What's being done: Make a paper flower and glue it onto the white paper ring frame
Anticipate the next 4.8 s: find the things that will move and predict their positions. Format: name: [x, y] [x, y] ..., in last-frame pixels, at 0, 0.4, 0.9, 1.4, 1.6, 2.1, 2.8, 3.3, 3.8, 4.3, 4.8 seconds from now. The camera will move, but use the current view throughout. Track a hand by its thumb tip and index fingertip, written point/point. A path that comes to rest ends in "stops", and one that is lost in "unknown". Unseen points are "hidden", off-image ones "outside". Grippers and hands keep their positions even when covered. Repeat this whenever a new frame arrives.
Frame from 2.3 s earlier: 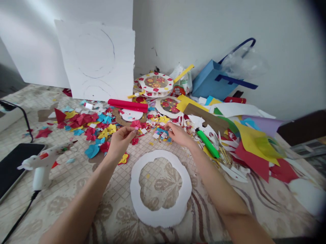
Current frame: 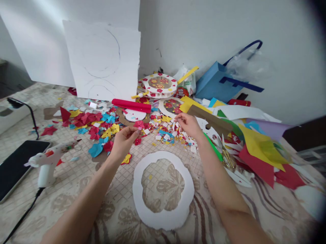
right hand: [179, 121]/[175, 120] [171, 122]/[165, 121] [167, 119]/[163, 119] [164, 134]/[164, 135] [156, 143]/[154, 144] [157, 143]/[154, 145] [163, 138]/[159, 137] [163, 136]/[161, 134] [169, 130]/[168, 128] [170, 129]/[167, 130] [163, 139]/[160, 141]

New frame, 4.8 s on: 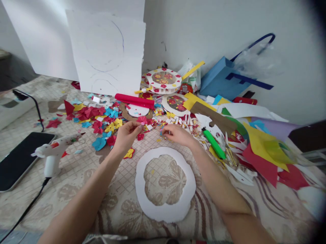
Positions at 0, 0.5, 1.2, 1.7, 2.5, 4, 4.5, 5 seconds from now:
left hand: [144, 126]/[142, 128] [151, 132]/[149, 132] [152, 133]/[151, 135] [153, 134]/[152, 135] [155, 136]/[154, 136] [152, 134]/[151, 134] stops
right hand: [166, 135]/[163, 137] [160, 139]/[158, 140] [158, 133]/[159, 132] [157, 131]/[159, 130] [156, 134]/[152, 130] [154, 133]/[156, 134] [155, 133]/[156, 135] [154, 132]/[154, 132]

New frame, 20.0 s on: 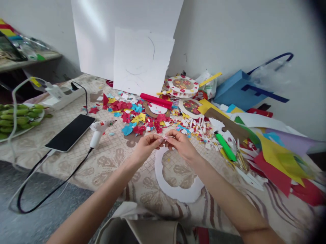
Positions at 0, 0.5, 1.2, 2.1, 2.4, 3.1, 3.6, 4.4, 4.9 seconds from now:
white hot glue gun: [100, 128] [100, 128] [110, 138] [139, 141] [137, 141] [139, 141] [140, 141] [135, 141] [126, 143]
left hand: [164, 141]/[163, 143] [93, 146]/[83, 136] [113, 151]/[110, 146] [138, 148]/[138, 139] [137, 148]/[137, 139] [138, 149]/[138, 140] [139, 148]/[140, 141] [135, 149]/[134, 147] [129, 152]/[125, 154]
right hand: [166, 137]/[166, 139] [156, 138]/[158, 139] [154, 145]/[154, 148] [154, 149]/[152, 150] [155, 149]/[153, 151] [155, 150]/[153, 151] [154, 150]/[153, 152] [154, 149]/[153, 150] [152, 139]/[151, 141]

